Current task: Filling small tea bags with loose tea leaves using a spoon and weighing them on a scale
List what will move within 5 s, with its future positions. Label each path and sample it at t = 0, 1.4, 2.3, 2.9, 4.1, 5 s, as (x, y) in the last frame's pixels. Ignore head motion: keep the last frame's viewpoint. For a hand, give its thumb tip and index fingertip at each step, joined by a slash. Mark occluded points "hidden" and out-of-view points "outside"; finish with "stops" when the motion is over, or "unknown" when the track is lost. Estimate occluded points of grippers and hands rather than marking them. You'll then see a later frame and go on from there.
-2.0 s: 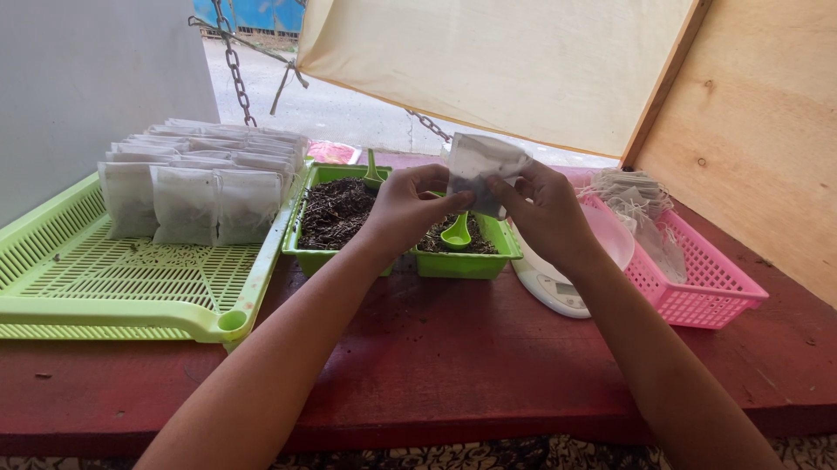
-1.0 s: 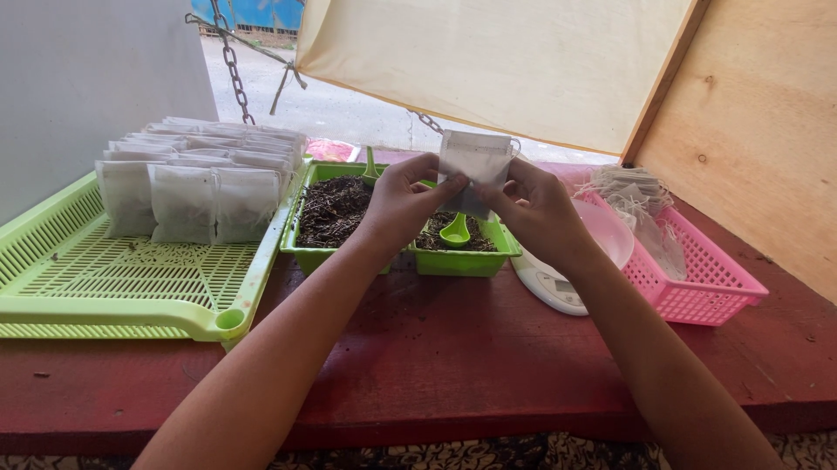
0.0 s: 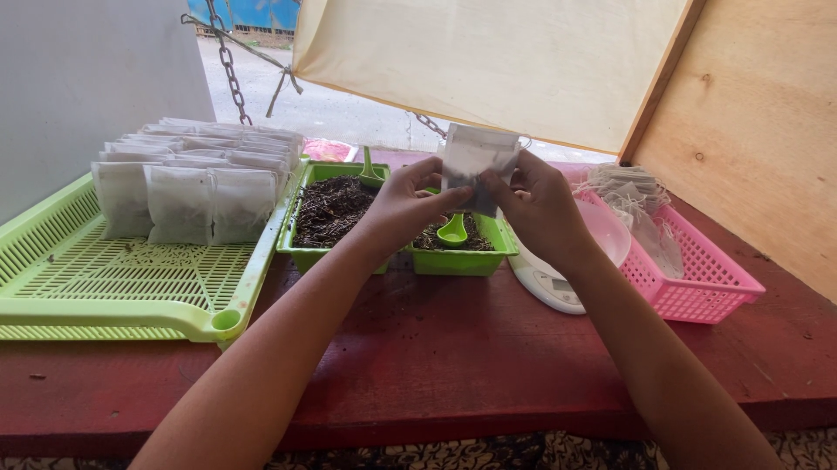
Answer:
white tea bag filled with tea leaves: (479, 168) (476, 153) (487, 157) (482, 156) (476, 144) (456, 149)
left hand: (468, 193)/(462, 180) (468, 193)/(464, 188) (468, 191)/(463, 182) (462, 185)/(458, 176) (459, 186)/(456, 172) (467, 182)/(458, 159)
right hand: (482, 174)/(485, 173) (470, 192)/(479, 183) (480, 189)/(480, 187) (490, 195)/(484, 173) (503, 184)/(494, 163) (493, 189)/(498, 154)

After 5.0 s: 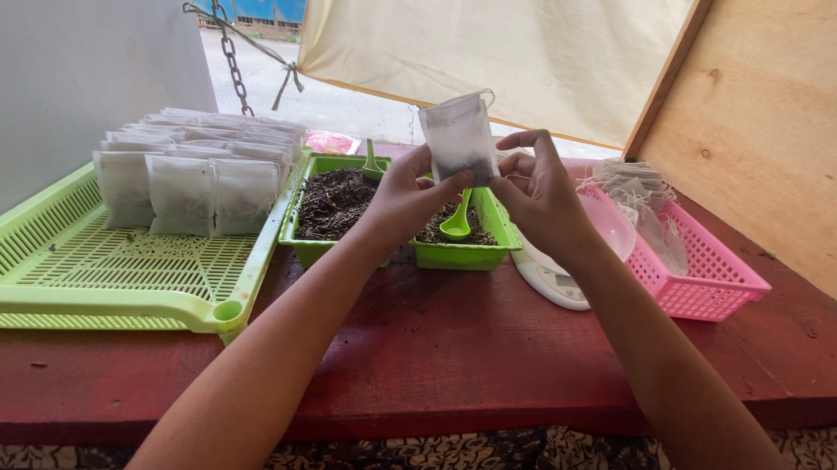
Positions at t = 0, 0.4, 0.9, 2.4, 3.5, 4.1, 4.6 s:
white tea bag filled with tea leaves: (460, 141) (471, 157) (492, 167) (568, 221) (569, 229) stops
left hand: (472, 175)/(463, 152) (479, 191)/(473, 167) (488, 193)/(481, 179) (562, 209)/(566, 190) (543, 178)/(535, 176) (528, 180)/(500, 197) (537, 193)/(503, 203)
right hand: (498, 183)/(503, 147) (480, 175)/(488, 173) (504, 169)/(499, 170) (579, 217)/(580, 217) (623, 189)/(615, 192) (627, 190)/(614, 192) (611, 201)/(602, 202)

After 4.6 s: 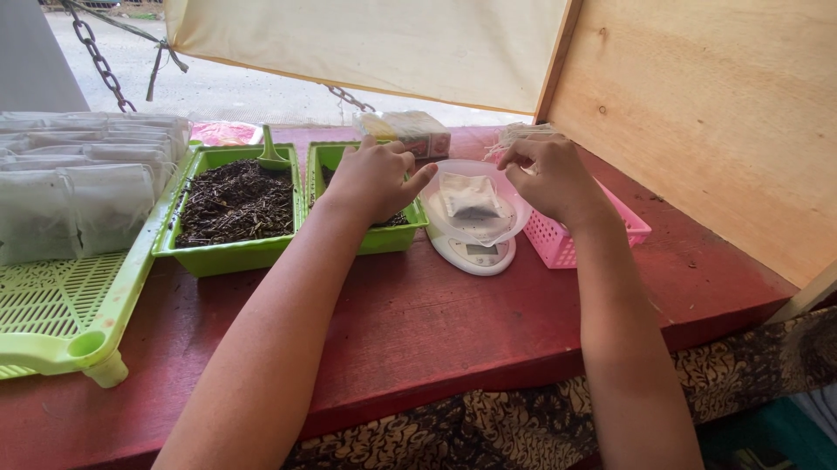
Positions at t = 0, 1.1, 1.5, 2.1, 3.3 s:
white tea bag filled with tea leaves: (469, 197) (469, 197) (469, 197) (475, 202) (465, 131)
left hand: (436, 167)/(408, 180) (437, 169)/(412, 171) (438, 169)/(412, 170) (474, 178)/(452, 192) (439, 133)/(466, 69)
right hand: (506, 167)/(500, 169) (503, 183)/(496, 184) (500, 178)/(494, 186) (491, 183)/(489, 205) (483, 141)/(484, 117)

